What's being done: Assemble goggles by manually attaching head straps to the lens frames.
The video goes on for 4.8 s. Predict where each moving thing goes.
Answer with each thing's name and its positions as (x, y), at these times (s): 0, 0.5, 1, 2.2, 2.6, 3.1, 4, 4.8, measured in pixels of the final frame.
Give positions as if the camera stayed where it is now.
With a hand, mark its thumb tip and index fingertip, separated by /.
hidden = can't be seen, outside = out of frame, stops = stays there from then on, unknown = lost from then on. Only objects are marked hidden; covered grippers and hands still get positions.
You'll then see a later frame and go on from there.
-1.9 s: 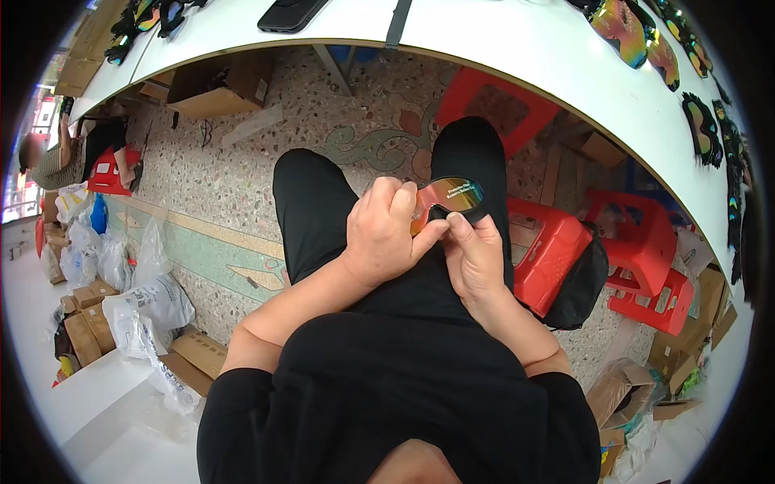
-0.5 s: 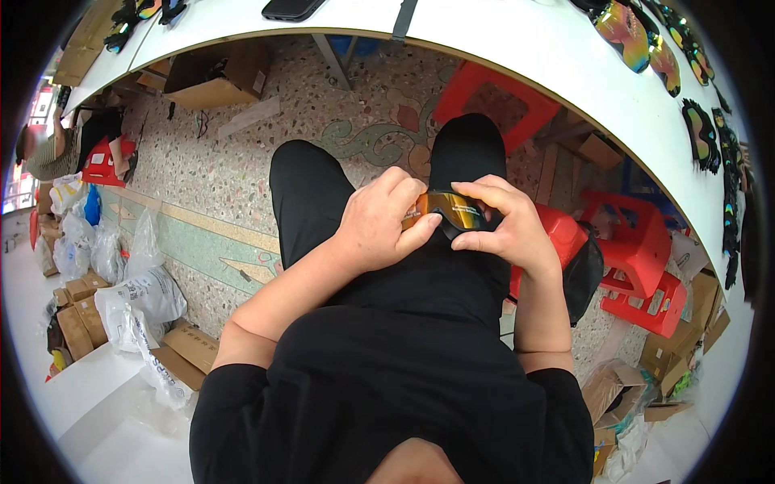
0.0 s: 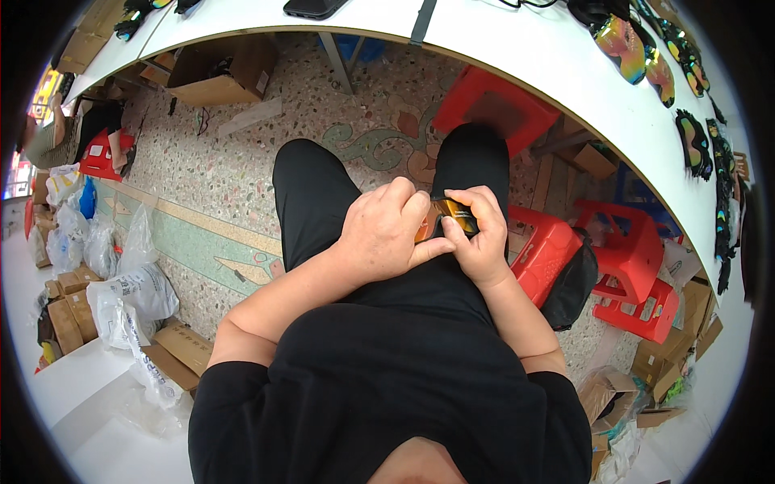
black goggles with mirrored lens: (441, 218) (436, 227) (417, 217) (404, 169) (400, 166) (410, 164) (396, 158) (429, 177)
thin black goggle rim: hidden outside outside (534, 16) (553, 37) (510, 159) (482, 139) (440, 172)
left hand: (450, 247)/(419, 209) (427, 252)/(414, 211) (400, 179)/(398, 187) (425, 187)/(434, 183) (425, 185)/(433, 180) (428, 188)/(448, 169) (425, 179)/(433, 158) (449, 207)/(453, 183)
right hand: (444, 220)/(453, 197) (432, 226)/(445, 209) (418, 235)/(431, 198) (534, 36)/(535, 19) (540, 48)/(543, 48) (553, 149)/(535, 157) (497, 168)/(494, 156) (463, 193)/(461, 172)

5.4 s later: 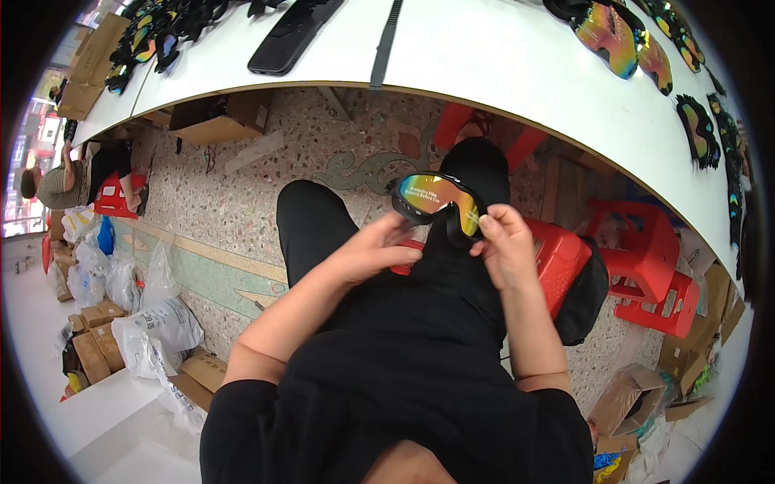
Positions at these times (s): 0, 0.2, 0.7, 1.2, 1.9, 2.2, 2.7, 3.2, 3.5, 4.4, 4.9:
black goggles with mirrored lens: (438, 204) (457, 242) (465, 245) (469, 251) (465, 252) (464, 253) (464, 251) (470, 252) (465, 249) (460, 247) (462, 255)
thin black goggle rim: (441, 204) (457, 240) (468, 243) (472, 249) (468, 250) (466, 251) (466, 249) (472, 252) (467, 250) (462, 250) (462, 256)
left hand: (414, 245)/(421, 210) (416, 215)/(423, 199) (473, 242)/(469, 211) (468, 247)/(469, 218) (457, 245)/(453, 222) (456, 236)/(459, 225) (451, 236)/(451, 228) (459, 241)/(458, 236) (454, 244)/(450, 238) (450, 246)/(442, 239) (451, 243)/(449, 229)
right hand: (481, 219)/(481, 214) (487, 224)/(486, 216) (494, 223)/(497, 210) (483, 255)/(491, 243) (474, 249)/(477, 224) (474, 249)/(476, 225) (474, 255)/(475, 228) (487, 234)/(488, 233) (477, 230)/(479, 233) (472, 264)/(492, 217) (483, 264)/(466, 224)

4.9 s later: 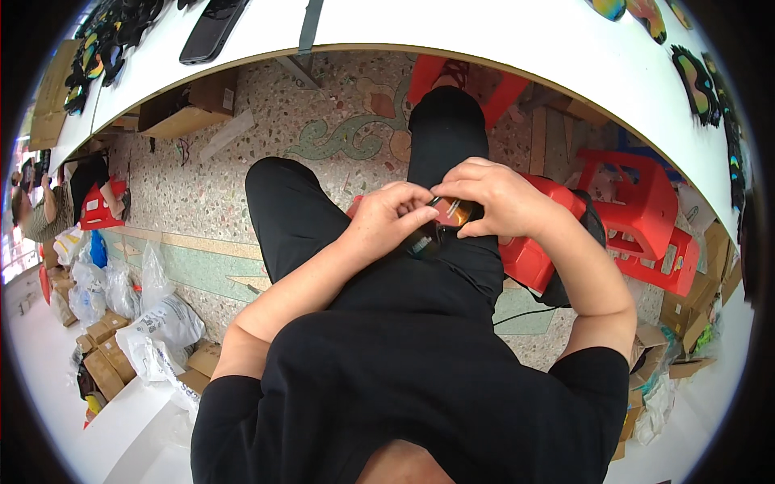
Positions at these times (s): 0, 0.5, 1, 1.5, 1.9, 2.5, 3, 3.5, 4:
black goggles with mirrored lens: (441, 221) (441, 209) (455, 220) (465, 224) (464, 225) (457, 230) (464, 224) (447, 226) (444, 221)
thin black goggle rim: (441, 223) (441, 211) (456, 223) (466, 226) (466, 226) (458, 231) (465, 224) (448, 226) (445, 223)
left hand: (427, 209)/(423, 194) (409, 187)/(407, 181) (435, 204)/(446, 181) (462, 201)/(455, 201) (465, 213)/(456, 208) (461, 225)/(449, 215) (453, 210)/(441, 206) (437, 222)/(427, 219) (425, 225)/(415, 208)
right hand: (465, 229)/(441, 187) (425, 247)/(469, 195) (474, 199)/(468, 194) (475, 204)/(480, 201) (473, 217)/(475, 206) (463, 230)/(459, 214) (453, 239)/(477, 209) (443, 234)/(460, 197) (444, 211)/(443, 177)

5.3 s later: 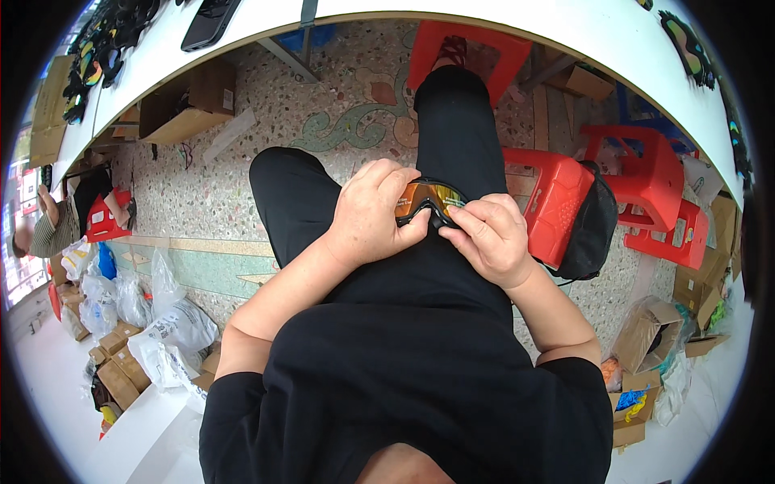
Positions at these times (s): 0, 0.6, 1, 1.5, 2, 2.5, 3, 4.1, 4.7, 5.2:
black goggles with mirrored lens: (430, 200) (426, 216) (431, 223) (427, 210) (425, 213) (419, 218) (418, 216) (435, 210) (428, 203) (421, 223)
thin black goggle rim: (430, 204) (429, 217) (432, 225) (432, 211) (430, 215) (426, 220) (425, 219) (434, 215) (426, 209) (423, 227)
left hand: (421, 213)/(415, 176) (424, 226)/(414, 190) (425, 236)/(418, 187) (414, 237)/(412, 206) (413, 247)/(409, 215) (399, 255)/(393, 226) (402, 249)/(394, 225) (429, 223)/(423, 195) (427, 223)/(413, 171) (414, 258)/(409, 198)
right hand: (446, 233)/(454, 209) (449, 238)/(450, 221) (439, 248)/(450, 185) (443, 231)/(448, 196) (436, 239)/(445, 203) (435, 242)/(440, 204) (433, 243)/(442, 200) (431, 241)/(431, 194) (436, 239)/(436, 186) (442, 255)/(438, 201)

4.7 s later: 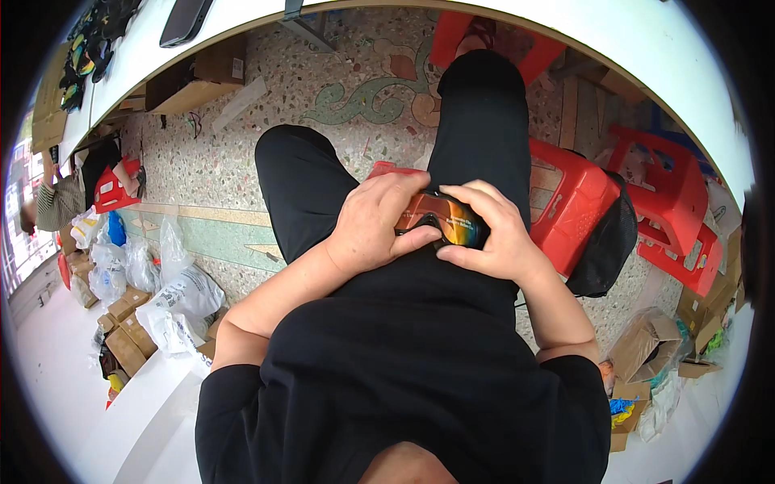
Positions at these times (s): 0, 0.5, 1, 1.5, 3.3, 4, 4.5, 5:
black goggles with mirrored lens: (436, 218) (427, 236) (438, 233) (437, 223) hidden hidden hidden hidden
thin black goggle rim: (434, 220) (429, 237) (440, 235) (437, 224) hidden hidden hidden hidden
left hand: (433, 233)/(424, 177) (416, 270)/(417, 204) (427, 246)/(428, 202) (422, 235)/(422, 192) (420, 191)/(420, 177) (350, 89)/(347, 68) outside outside
right hand: (441, 252)/(448, 196) (446, 268)/(449, 209) (445, 240)/(460, 202) (443, 240)/(474, 186) unknown

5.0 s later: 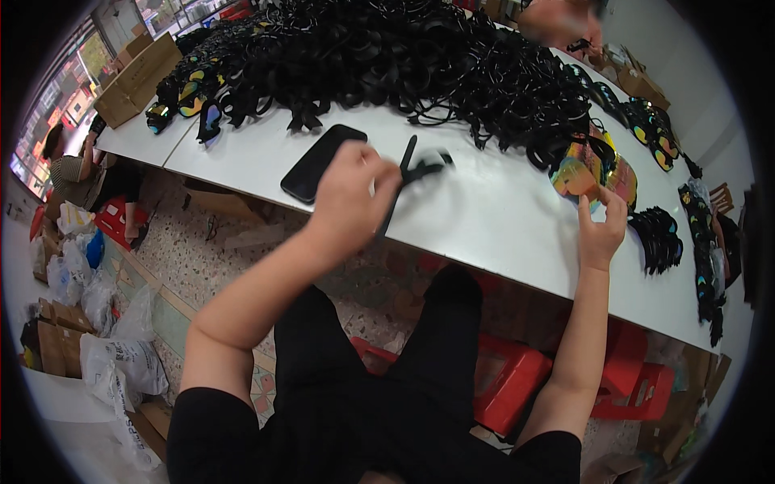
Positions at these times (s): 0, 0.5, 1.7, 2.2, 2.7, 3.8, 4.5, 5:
rainbow mirrored lens: (575, 179) (452, 314) (388, 341) (406, 336) (409, 340) (401, 342) (391, 347) (383, 352)
black goggle frame: (414, 173) (433, 246) (365, 329) (377, 333) (377, 338) (384, 343) (369, 347) (364, 349)
left hand: (390, 179)/(390, 172) (411, 287)/(413, 276) (361, 312)/(366, 313) (369, 309)/(378, 307) (373, 311)/(379, 313) (369, 343)/(379, 319) (379, 379)/(394, 327) (376, 381)/(396, 337)
right hand: (586, 197)/(599, 188) (468, 311)/(456, 290) (399, 362)/(408, 342) (413, 356)/(426, 337) (408, 361)/(421, 340) (404, 361)/(416, 339) (398, 364)/(409, 344) (396, 366)/(406, 349)

